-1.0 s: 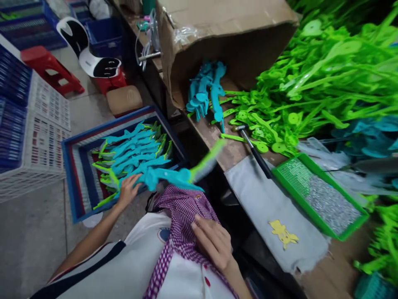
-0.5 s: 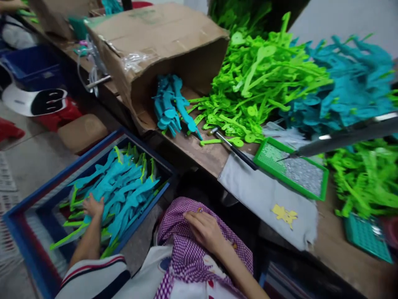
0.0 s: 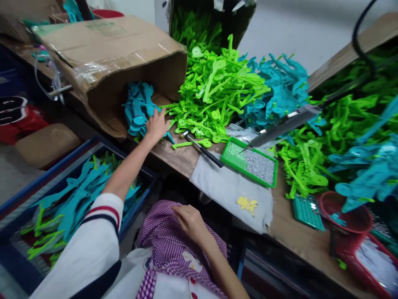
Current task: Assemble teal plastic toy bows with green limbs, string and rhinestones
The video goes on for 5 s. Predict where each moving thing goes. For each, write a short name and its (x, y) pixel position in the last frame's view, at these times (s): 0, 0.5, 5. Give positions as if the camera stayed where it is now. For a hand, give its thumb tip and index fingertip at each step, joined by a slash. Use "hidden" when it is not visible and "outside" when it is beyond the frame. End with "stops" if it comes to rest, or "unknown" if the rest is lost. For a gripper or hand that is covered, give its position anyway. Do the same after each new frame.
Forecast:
teal plastic bow body half: hidden (151, 104) (213, 176)
left hand: (168, 124)/(163, 115) (164, 116)/(149, 102) (118, 146)/(120, 152)
right hand: (176, 216)/(170, 212) (200, 217)/(192, 212) (213, 202)/(209, 190)

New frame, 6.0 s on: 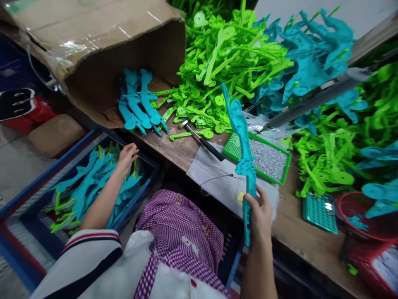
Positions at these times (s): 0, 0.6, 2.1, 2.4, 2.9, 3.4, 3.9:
teal plastic bow body half: (210, 165) (225, 162) (226, 161) (224, 164) (214, 186) (278, 197) (279, 163)
thin purple wire with LEDs: (205, 180) (186, 155) (197, 159) (196, 156) (204, 169) (215, 186) hidden
left hand: (136, 143)/(134, 143) (158, 145)/(158, 145) (161, 158)/(160, 159) (171, 155)/(166, 147) (223, 226)/(222, 216) (261, 225)/(259, 221) (266, 187)/(264, 182)

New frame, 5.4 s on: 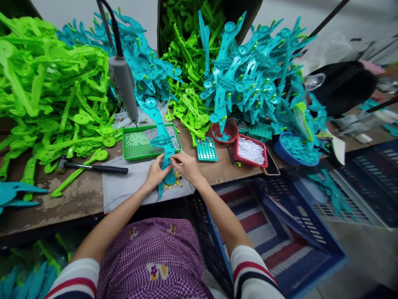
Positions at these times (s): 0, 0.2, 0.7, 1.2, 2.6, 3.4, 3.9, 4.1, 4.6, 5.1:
teal plastic bow body half: (164, 140) (161, 139) (163, 141) (163, 139) (163, 141) (164, 141) (170, 165) (179, 177) (216, 188) (172, 200)
left hand: (172, 166)/(167, 154) (170, 165)/(166, 154) (170, 165)/(166, 154) (172, 166)/(166, 155) (170, 166)/(168, 154) (172, 169)/(167, 155) (174, 202)/(172, 183) (168, 218)/(172, 195) (162, 228)/(170, 223) (141, 253)/(149, 251)
right hand: (174, 159)/(171, 159) (168, 161)/(166, 162) (168, 161)/(165, 159) (207, 153)/(203, 149) (170, 163)/(165, 161) (179, 169)/(176, 159) (183, 192)/(177, 193) (173, 190)/(170, 191) (201, 187)/(197, 185) (178, 207)/(174, 199)

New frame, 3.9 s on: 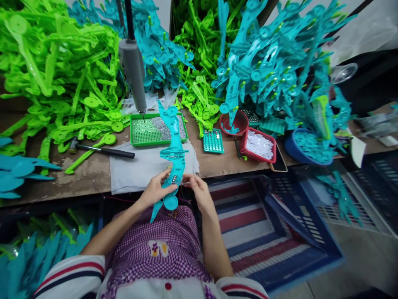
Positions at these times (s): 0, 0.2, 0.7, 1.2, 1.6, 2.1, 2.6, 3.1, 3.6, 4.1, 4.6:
teal plastic bow body half: (175, 152) (184, 164) (220, 176) (176, 185) (157, 170) (163, 164) stops
thin purple wire with LEDs: hidden hidden hidden (179, 210) (157, 189) (157, 161) (156, 179) (164, 190) (175, 191) (174, 187) (170, 194)
left hand: (178, 186)/(176, 169) (171, 200)/(176, 180) (166, 209)/(173, 206) (146, 227)/(153, 227) (149, 195)/(153, 195) (149, 163)/(151, 166) (155, 186)/(156, 181) (154, 209)/(157, 195) (122, 201)/(124, 196) (102, 211)/(101, 213) (137, 197)/(138, 198)
right hand: (187, 177)/(181, 179) (178, 175)/(174, 177) (205, 173)/(202, 172) (182, 190)/(178, 184) (163, 168)/(161, 161) (166, 162)/(167, 156) (156, 209)/(155, 201) (171, 187)/(169, 192) (223, 172)/(217, 179) (237, 174)/(234, 182) (196, 174)/(193, 174)

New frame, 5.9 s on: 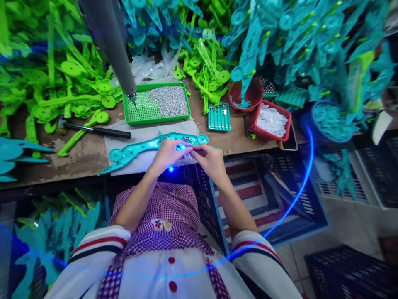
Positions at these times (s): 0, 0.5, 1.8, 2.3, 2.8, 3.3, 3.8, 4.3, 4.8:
thin purple wire with LEDs: (179, 158) (163, 159) (183, 167) hidden hidden hidden hidden hidden hidden
left hand: (191, 146)/(192, 147) (174, 135)/(171, 135) (147, 150)/(145, 149) (150, 144)/(150, 143) (156, 148)/(151, 142) (157, 146)/(141, 136) (159, 152)/(143, 137) (160, 152)/(148, 138) (161, 155)/(149, 138)
right hand: (190, 150)/(187, 147) (173, 137)/(167, 138) (172, 143)/(172, 146) (170, 148)/(169, 151) (168, 146)/(167, 148) (168, 147)/(166, 149) stops

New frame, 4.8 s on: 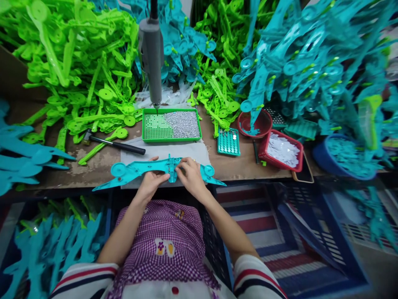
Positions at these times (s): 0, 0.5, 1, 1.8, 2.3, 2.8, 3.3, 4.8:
thin purple wire with LEDs: hidden hidden hidden hidden (161, 168) (169, 163) (167, 163) (130, 168)
left hand: (171, 174)/(160, 156) (170, 173)/(159, 155) (170, 173)/(158, 154) (172, 174)/(158, 155) (159, 172)/(156, 172) (164, 161)/(164, 162) (159, 158)/(157, 160) (98, 165)/(93, 172)
right hand: (175, 168)/(174, 170) (174, 168)/(173, 170) (173, 167)/(173, 169) (165, 168)/(166, 170) (164, 163)/(163, 164) (177, 179)/(183, 177) (176, 163)/(176, 164) (179, 180)/(180, 177)

